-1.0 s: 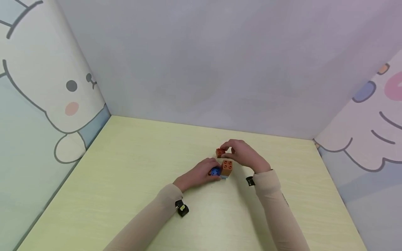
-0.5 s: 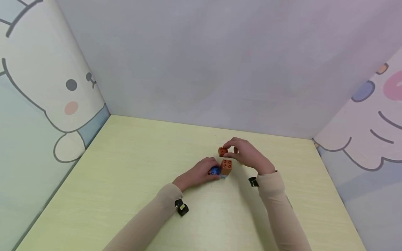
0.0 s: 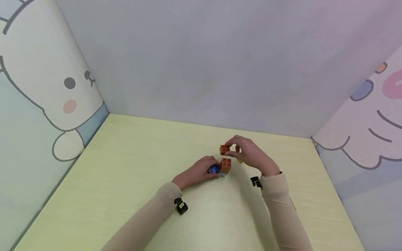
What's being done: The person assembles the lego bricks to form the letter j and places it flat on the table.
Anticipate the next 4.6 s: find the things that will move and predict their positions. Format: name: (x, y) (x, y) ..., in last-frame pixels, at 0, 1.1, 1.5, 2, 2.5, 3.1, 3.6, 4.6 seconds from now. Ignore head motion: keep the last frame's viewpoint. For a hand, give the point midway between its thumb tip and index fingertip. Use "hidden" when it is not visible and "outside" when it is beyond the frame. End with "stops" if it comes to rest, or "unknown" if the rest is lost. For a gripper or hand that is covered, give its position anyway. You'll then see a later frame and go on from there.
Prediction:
orange square lego brick: (225, 149) (228, 155) (228, 158) stops
right hand: (226, 152) (229, 160) (229, 163) (228, 164) stops

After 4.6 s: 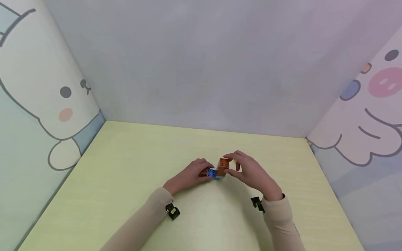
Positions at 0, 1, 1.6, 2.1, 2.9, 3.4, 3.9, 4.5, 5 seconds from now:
orange square lego brick: (224, 162) (224, 160) (224, 152) (223, 152) (221, 156) stops
left hand: (213, 176) (203, 174) (204, 174) (203, 174) (204, 176) (203, 175) (203, 175) (199, 173) unknown
right hand: (225, 168) (225, 167) (226, 165) (224, 165) (223, 170) (229, 167) (242, 165) (237, 159) unknown

